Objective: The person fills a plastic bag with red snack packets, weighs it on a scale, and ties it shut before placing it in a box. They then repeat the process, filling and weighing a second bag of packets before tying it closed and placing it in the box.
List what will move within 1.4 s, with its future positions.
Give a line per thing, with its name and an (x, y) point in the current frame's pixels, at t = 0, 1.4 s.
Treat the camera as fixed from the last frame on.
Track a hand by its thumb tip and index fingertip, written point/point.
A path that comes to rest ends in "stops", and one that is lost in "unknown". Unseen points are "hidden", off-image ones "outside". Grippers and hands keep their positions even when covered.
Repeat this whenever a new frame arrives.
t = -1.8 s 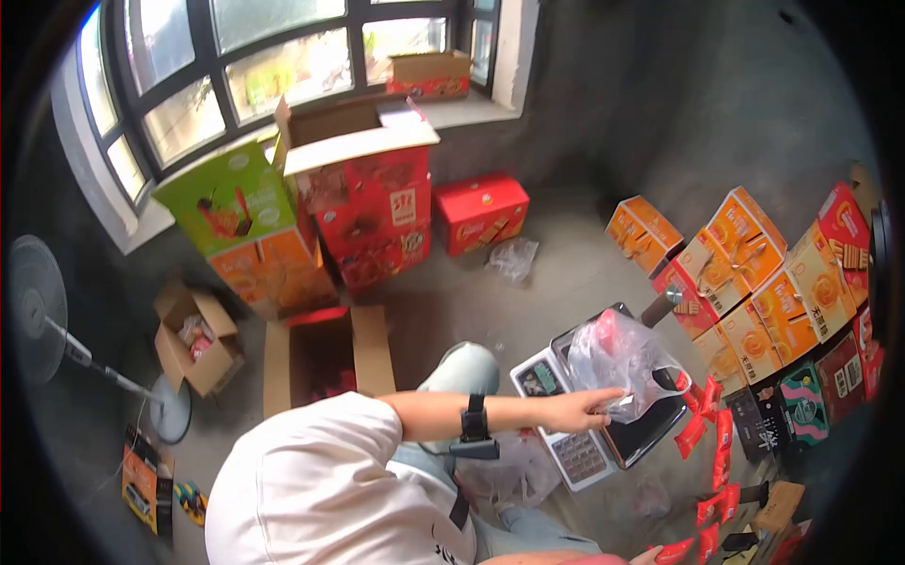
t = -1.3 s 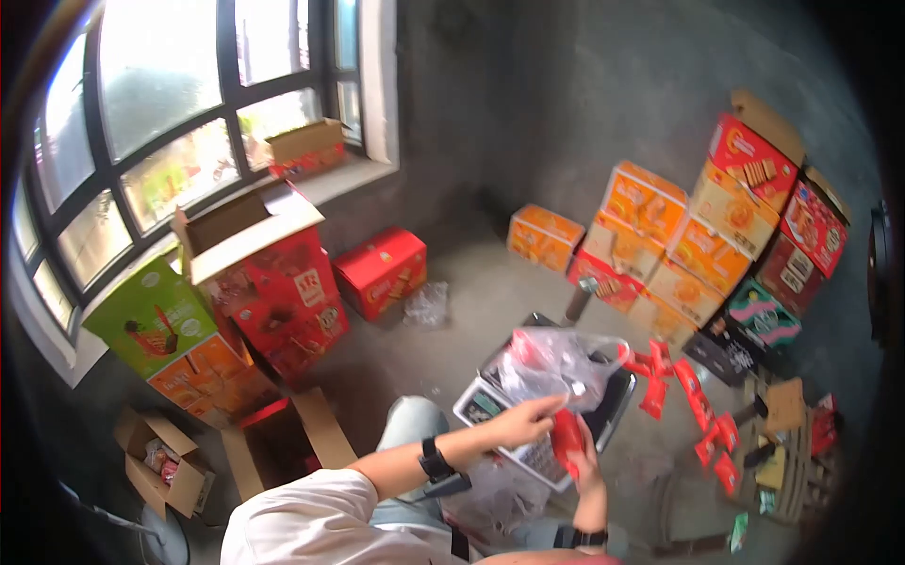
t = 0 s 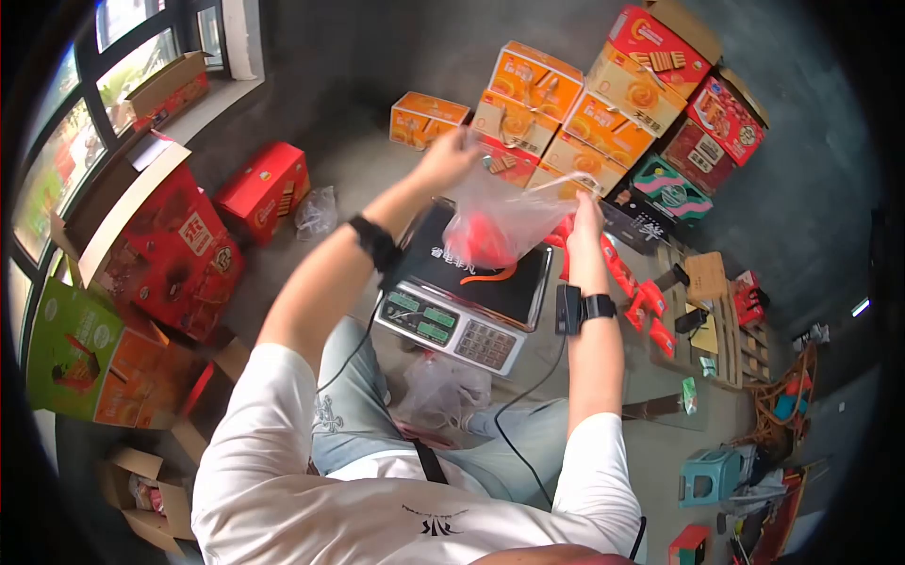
clear plastic bag: (502, 215) (496, 274)
left hand: (480, 149)/(482, 143) (231, 387)/(261, 299)
right hand: (577, 190)/(579, 196) (651, 392)/(656, 356)

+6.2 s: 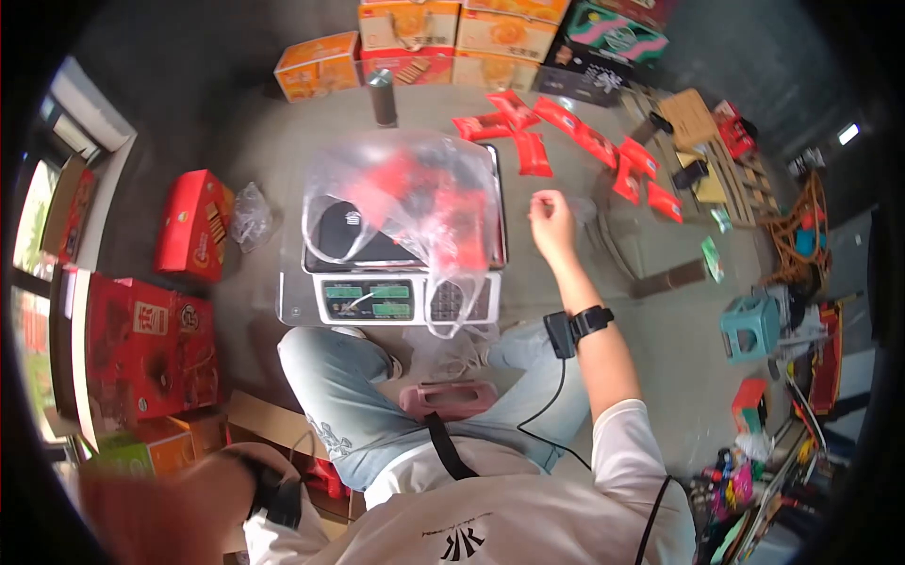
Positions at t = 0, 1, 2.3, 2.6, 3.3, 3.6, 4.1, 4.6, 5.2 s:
clear plastic bag: (406, 205) (366, 194) (388, 228) (376, 223) (398, 165) (398, 173) (407, 219) (402, 249) (410, 237)
red snack packet: (533, 153) (526, 213) hidden hidden hidden hidden hidden hidden hidden
red snack packet: (482, 127) (482, 127) (482, 127) (482, 127) (482, 127) (498, 134) (549, 209) (451, 266) hidden
red snack packet: (513, 109) (513, 109) (513, 109) (513, 109) (513, 109) (520, 112) (552, 183) stops
left hand: (133, 414)/(113, 381) (304, 214)/(310, 213) (328, 272)/(312, 224) (326, 278)/(317, 231) (354, 267)/(342, 222) (356, 272)/(349, 232) (361, 297)/(352, 253) (370, 311)/(339, 252) (384, 313)/(349, 248)
right hand: (537, 196)/(541, 191) (520, 237)/(548, 220) (505, 207)/(503, 200) (517, 159)/(521, 155) (484, 133)/(503, 118) (499, 152)/(520, 140) (540, 229)/(557, 225) (454, 322)/(464, 277) (527, 252)/(521, 234)

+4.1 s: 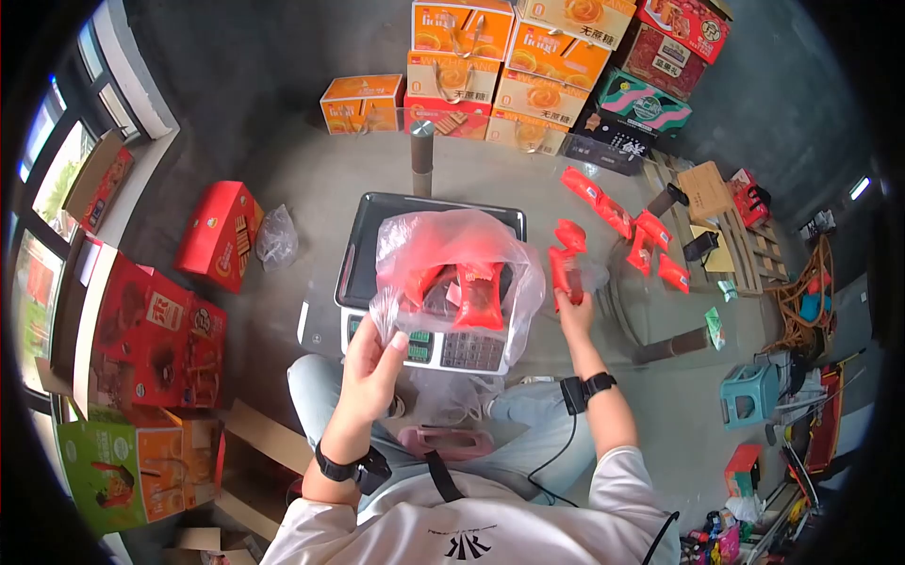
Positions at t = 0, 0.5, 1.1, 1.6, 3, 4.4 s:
clear plastic bag: (458, 277) (455, 291) (459, 284) (465, 286) (454, 296) (435, 300)
red snack packet: (566, 274) (477, 319) hidden hidden hidden hidden
red snack packet: (571, 236) (571, 236) (571, 236) (577, 254) (440, 323) (425, 330)
left hand: (403, 335)/(398, 296) (410, 349)/(390, 294) (419, 352)/(397, 292) (410, 352)/(399, 307) (411, 372)/(401, 337) (403, 362)/(398, 348)
right hand: (555, 293)/(572, 290) (481, 366)/(493, 329) (549, 314)/(545, 298) (565, 273)/(585, 255) (426, 442)/(412, 427) (530, 332)/(555, 310)

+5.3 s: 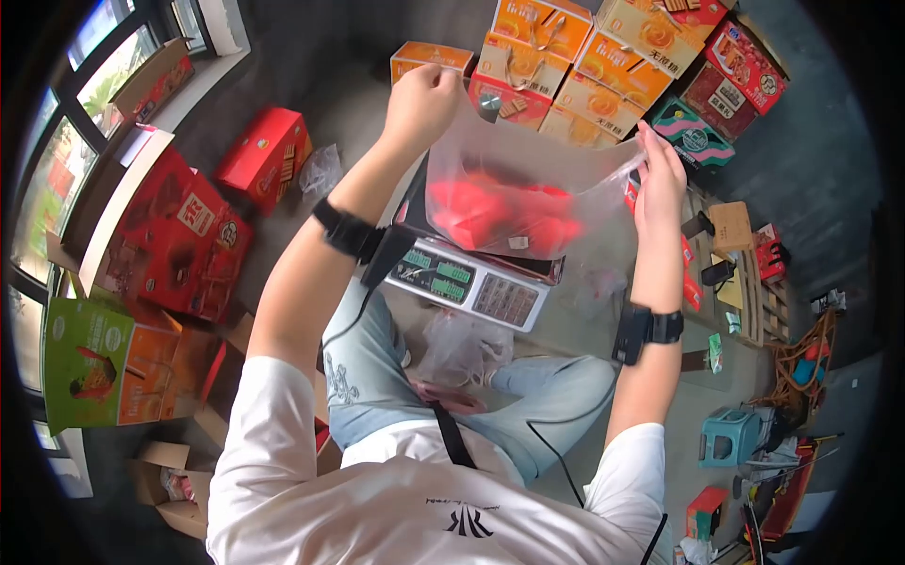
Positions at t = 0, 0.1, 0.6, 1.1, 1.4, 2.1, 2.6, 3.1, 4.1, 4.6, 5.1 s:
clear plastic bag: (520, 184) (521, 176) (476, 215) (482, 219) (485, 220) (489, 223) (494, 214) (486, 223) (504, 195) stops
left hand: (452, 74)/(450, 86) (456, 72)/(462, 85) (509, 193)/(509, 207) (504, 227)/(506, 215) (500, 225)/(508, 234) (505, 262)/(506, 257) (484, 223)/(479, 227) (415, 189)/(415, 203) (331, 215)/(342, 219) (358, 238)/(357, 239) (518, 224)/(510, 209)
right hand: (651, 131)/(643, 127) (651, 135)/(642, 132) (530, 217)/(529, 211) (506, 245)/(504, 234) (499, 256)/(501, 252) (490, 297)/(496, 286) (515, 261)/(522, 255) (558, 270)/(558, 274) (628, 309)/(621, 309) (611, 332)/(613, 334) (604, 336)/(606, 337)

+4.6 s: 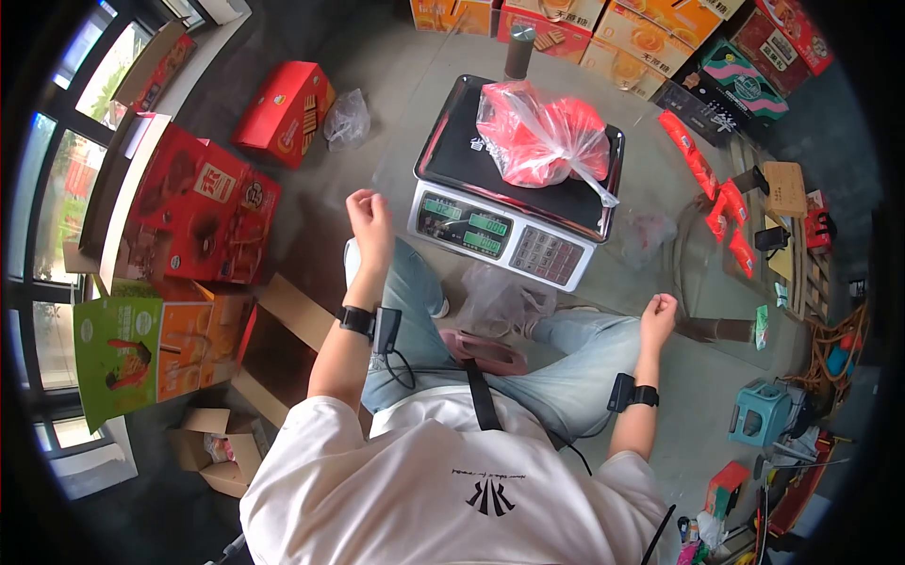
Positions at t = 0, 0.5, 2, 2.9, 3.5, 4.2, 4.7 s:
clear plastic bag: (543, 136) (545, 131) (250, 361) (318, 394) (257, 394) (432, 227) (568, 132)
left hand: (376, 192)/(375, 193) (560, 172)/(550, 155) (203, 394)/(208, 384) (304, 406)/(313, 395) (210, 402)/(219, 390) (358, 343)/(350, 338) (526, 149)/(498, 112)
right hand: (660, 297)/(662, 298) (652, 300)/(654, 301) (253, 319)/(264, 332) (306, 397)/(311, 382) (276, 379)/(286, 370) (445, 248)/(434, 225) (574, 197)/(566, 177)

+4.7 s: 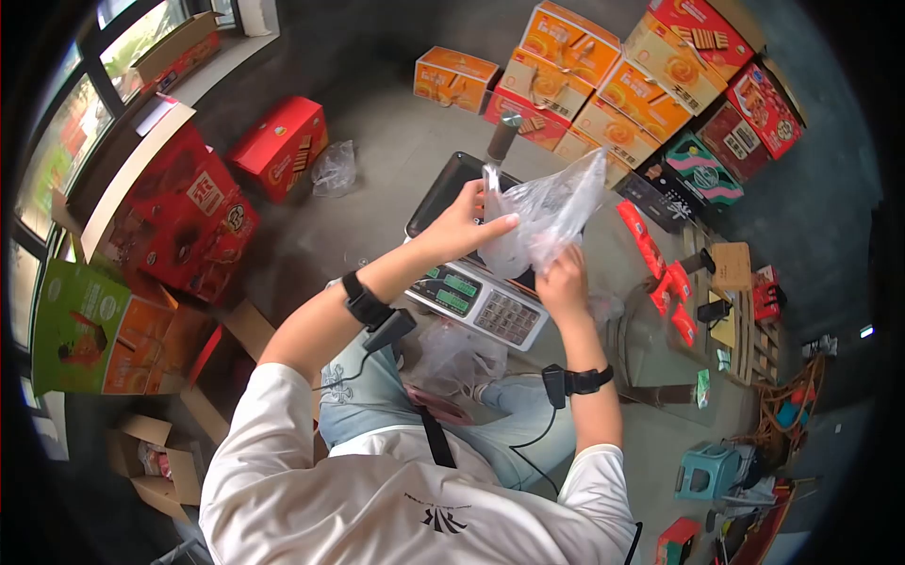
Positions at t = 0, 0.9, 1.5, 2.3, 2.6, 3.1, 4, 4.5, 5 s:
clear plastic bag: (542, 215) (542, 280) (583, 280) (591, 275) (559, 249) (559, 239) (562, 235) (548, 237) (563, 224)
pair of red snack packets: (673, 311) (673, 311) (662, 305) (692, 367) (581, 366) (540, 333) (567, 229) (538, 239) (561, 217)
left hand: (513, 224)/(494, 192) (483, 253)/(479, 268) (517, 273)/(511, 278) (507, 264)/(511, 284) (531, 282)/(524, 290) (536, 315)/(537, 300) (520, 285)/(511, 294) (486, 243)/(494, 267) (507, 241)/(506, 259)
right hand: (541, 267)/(537, 250) (685, 297)/(703, 309) (656, 296)/(660, 309) (696, 385)/(700, 348) (563, 417)/(587, 347) (529, 348)/(539, 304) (584, 242)/(584, 237) (619, 263)/(621, 261) (648, 253)/(667, 237)

